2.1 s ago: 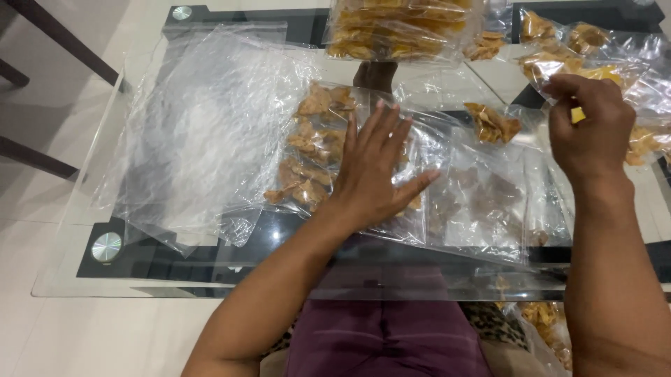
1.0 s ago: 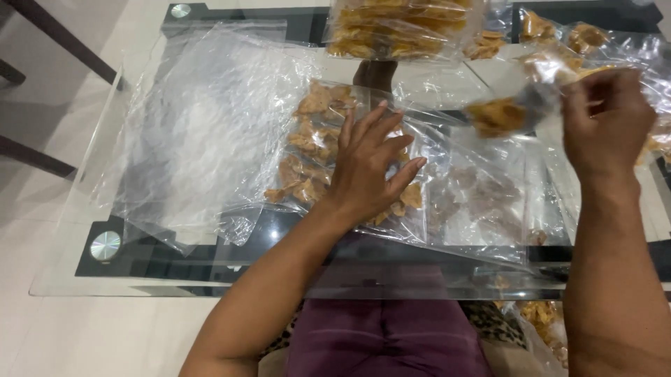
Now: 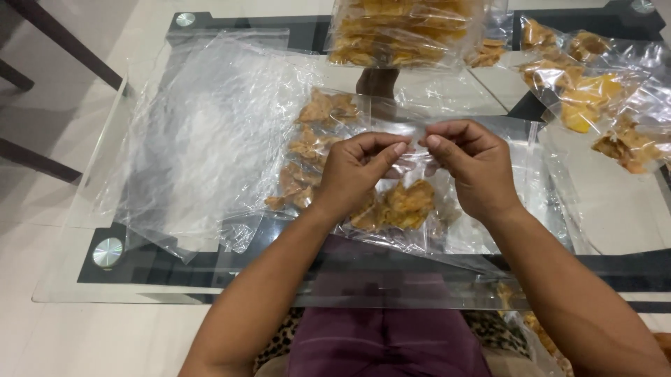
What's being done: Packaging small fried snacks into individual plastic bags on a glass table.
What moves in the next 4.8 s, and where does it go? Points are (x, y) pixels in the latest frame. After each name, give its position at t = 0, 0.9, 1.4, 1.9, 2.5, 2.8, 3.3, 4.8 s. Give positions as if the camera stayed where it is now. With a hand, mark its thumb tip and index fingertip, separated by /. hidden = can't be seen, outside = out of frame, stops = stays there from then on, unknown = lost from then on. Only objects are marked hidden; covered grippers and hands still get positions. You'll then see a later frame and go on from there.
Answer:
left hand: (405, 145)/(408, 134) (401, 148)/(409, 133) (404, 148)/(406, 138) (403, 150)/(409, 130) (396, 146)/(406, 129) (395, 147)/(405, 131) (380, 153)/(401, 137) (373, 151)/(393, 134)
right hand: (428, 140)/(432, 123) (427, 150)/(421, 138) (427, 157)/(419, 144) (428, 150)/(425, 137) (430, 146)/(427, 132) (429, 146)/(424, 135) (435, 149)/(428, 139) (434, 144)/(427, 132)

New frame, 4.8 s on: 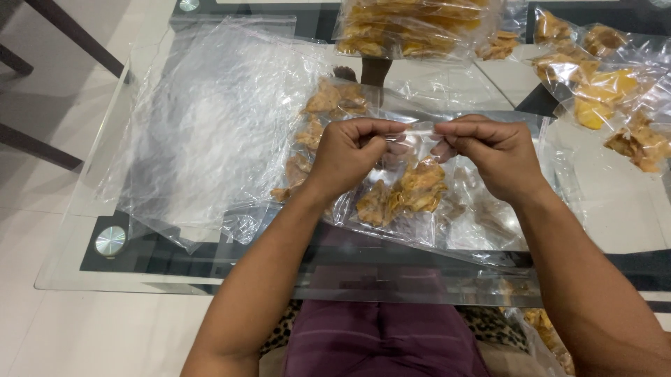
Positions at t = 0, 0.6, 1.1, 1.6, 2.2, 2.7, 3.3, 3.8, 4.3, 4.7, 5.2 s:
small clear packet of fried snacks: (421, 178) (419, 174) (418, 170) (414, 133) (435, 101) (595, 42) (579, 165) (458, 146) (428, 111) (401, 111) (393, 113)
large clear bag of snack packets: (396, 168) (396, 168) (396, 168) (396, 168) (396, 168) (396, 168) (408, 169) (411, 167) (401, 160) stops
left hand: (383, 144)/(405, 127) (397, 139)/(404, 121) (393, 140)/(400, 124) (399, 127)/(396, 116) (450, 166)/(451, 144) (453, 180)/(439, 130) (426, 149)/(433, 138) (429, 142)/(435, 124) (441, 136)/(447, 123) (444, 139)/(446, 124) (446, 154)/(434, 115)
right hand: (445, 138)/(438, 126) (443, 139)/(440, 121) (445, 143)/(437, 133) (469, 124)/(474, 111) (476, 116)/(473, 126) (652, 58)/(644, 59) (624, 136)/(620, 147) (490, 132)/(492, 148) (453, 113)/(448, 114) (439, 115)/(437, 124) (433, 142)/(439, 125)

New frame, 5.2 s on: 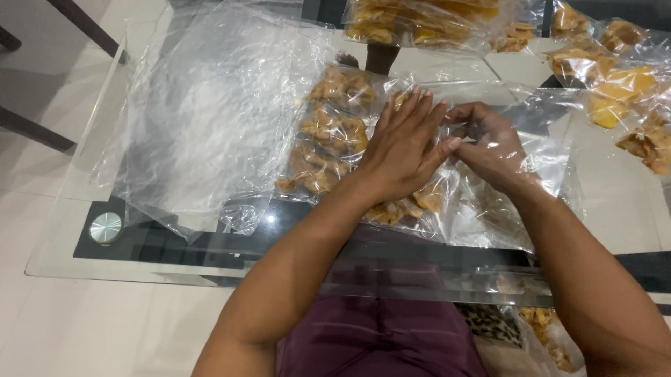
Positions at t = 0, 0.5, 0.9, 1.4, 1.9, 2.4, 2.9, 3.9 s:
small clear packet of fried snacks: (405, 103) (401, 101) (398, 100) (398, 100) (443, 125) (448, 130) (453, 149) (459, 158)
large clear bag of snack packets: (411, 155) (407, 155) (409, 156) (417, 159) (433, 190) (429, 191) (421, 207) (413, 175)
left hand: (459, 147)/(446, 107) (474, 163)/(462, 107) (457, 160)/(428, 116) (460, 175)/(436, 122) (466, 199)/(460, 165) (465, 215)/(447, 157) (360, 263)/(383, 233) (353, 265)/(347, 254)
right hand: (443, 134)/(449, 118) (439, 142)/(446, 122) (439, 138)/(443, 115) (461, 149)/(474, 102) (595, 194)/(586, 196) (527, 183)/(519, 159) (533, 192)/(530, 168) (535, 186)/(528, 190)

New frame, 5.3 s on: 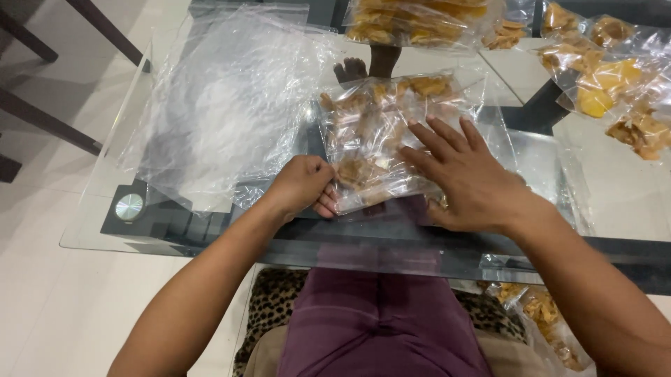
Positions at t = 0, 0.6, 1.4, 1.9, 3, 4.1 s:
large clear bag of snack packets: (398, 141) (399, 132) (417, 55) (343, 62) outside (283, 11)
large empty clear plastic bag: hidden (244, 110) (251, 166) (278, 183) (278, 183) (284, 162)
stack of empty clear plastic bags: (231, 107) (231, 107) (219, 157) (212, 160) (212, 160) (218, 144)
left hand: (337, 166)/(336, 184) (294, 190)/(264, 157) (237, 254)/(245, 254) (235, 103)/(255, 94) (238, 33)/(229, 20) (251, 162)/(251, 151)
right hand: (428, 201)/(401, 146) (426, 170)/(405, 142) (465, 110)/(454, 91) (392, 51)/(386, 53) outside (328, 148)/(330, 138)

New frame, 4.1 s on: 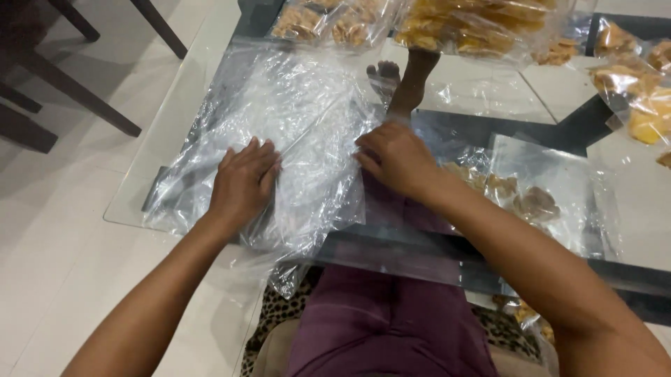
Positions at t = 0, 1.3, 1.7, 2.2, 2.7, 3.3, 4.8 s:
large empty clear plastic bag: (309, 168) (397, 139) (382, 134) stops
small clear packet of fried snacks: (559, 49) (559, 49) (559, 49) (529, 40) (598, 32) (462, 120) (453, 150)
left hand: (281, 167)/(280, 155) (451, 169)/(442, 122) (449, 177)/(436, 136) (448, 186)/(434, 141) (451, 175)/(441, 132) (435, 104)/(433, 83) (439, 137)/(442, 126)
right hand: (358, 156)/(360, 146) (518, 108)/(519, 99) (547, 87)/(545, 89) (549, 57)/(551, 53) (629, 47)/(629, 40) (479, 129)/(479, 128) (453, 143)/(453, 129)

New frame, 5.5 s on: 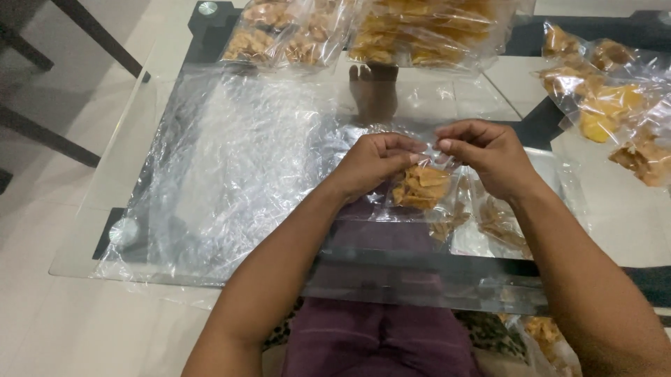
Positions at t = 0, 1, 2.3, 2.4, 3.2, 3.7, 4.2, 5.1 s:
small clear packet of fried snacks: (421, 183) (416, 199) (416, 197) (417, 197) (420, 195) (418, 196) (419, 189) (415, 188)
left hand: (419, 156)/(424, 142) (412, 141)/(420, 127) (419, 147)/(416, 129) (419, 147)/(418, 130) (411, 139)/(413, 124) (408, 143)/(414, 129) stops

